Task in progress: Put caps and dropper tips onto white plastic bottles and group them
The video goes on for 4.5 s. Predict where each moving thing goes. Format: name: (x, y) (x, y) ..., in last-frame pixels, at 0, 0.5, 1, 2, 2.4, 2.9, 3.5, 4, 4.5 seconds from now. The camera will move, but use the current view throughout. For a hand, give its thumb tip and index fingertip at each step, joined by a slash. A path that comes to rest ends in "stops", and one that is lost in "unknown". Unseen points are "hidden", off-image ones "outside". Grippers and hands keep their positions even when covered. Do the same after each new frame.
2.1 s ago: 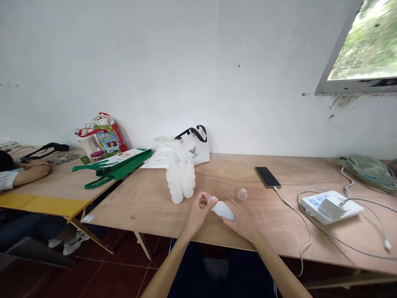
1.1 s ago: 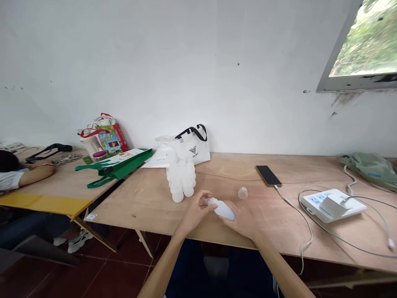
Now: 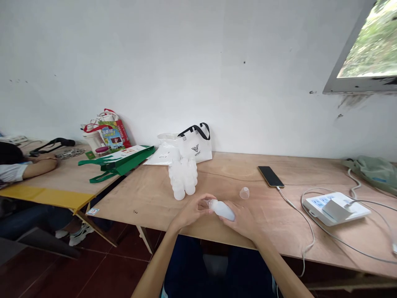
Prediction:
white plastic bottle: (225, 211) (224, 212) (225, 213) (224, 212) (224, 211) (229, 208) (235, 210) (221, 209) (218, 210)
left hand: (216, 211)/(218, 200) (217, 211)/(216, 199) (219, 215)/(220, 206) (218, 212)/(215, 204) (217, 214)/(217, 203) (214, 207)/(215, 196) (220, 216)/(218, 200) (216, 203)/(214, 193) (220, 206)/(219, 195)
right hand: (222, 217)/(220, 207) (222, 217)/(219, 208) (222, 218)/(218, 209) (221, 217)/(219, 210) (221, 217)/(219, 209) (223, 214)/(224, 194) (230, 218)/(228, 203) (235, 200)/(231, 195) (240, 200)/(238, 191)

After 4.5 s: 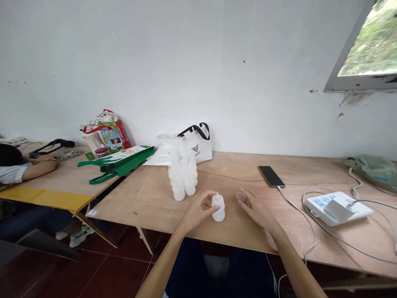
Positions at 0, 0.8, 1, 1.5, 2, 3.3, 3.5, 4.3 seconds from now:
white plastic bottle: (218, 211) (220, 213) (220, 213) (214, 204) (215, 207) (218, 213) (220, 213) (217, 206)
translucent dropper tip: (218, 199) (221, 201) (221, 201) (223, 198) (226, 201) (226, 206) (227, 206) hidden
clear plastic cap: (241, 196) (228, 203) (228, 203) (236, 192) (237, 193) (231, 205) (232, 204) (216, 190)
left hand: (221, 207)/(219, 195) (227, 215)/(226, 202) (226, 216)/(225, 201) (224, 210)/(221, 201) (227, 213)/(224, 203) (231, 218)/(223, 214) (235, 218)/(227, 214) (226, 212)/(221, 199)
right hand: (240, 200)/(238, 191) (228, 208)/(223, 194) (226, 207)/(222, 199) (239, 194)/(240, 186) (240, 196)/(240, 189) (228, 211)/(225, 205) (230, 209)/(226, 203) (224, 218)/(218, 209)

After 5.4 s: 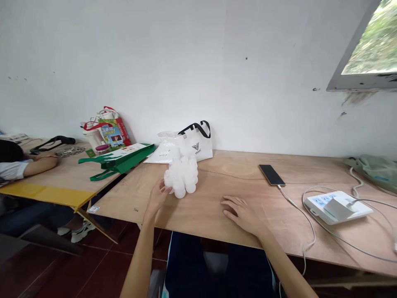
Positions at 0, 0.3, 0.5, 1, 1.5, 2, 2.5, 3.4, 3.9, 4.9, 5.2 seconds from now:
left hand: (173, 185)/(169, 177) (170, 187)/(167, 176) (163, 178)/(157, 169) (214, 206)/(218, 202) (214, 204)/(217, 198) stops

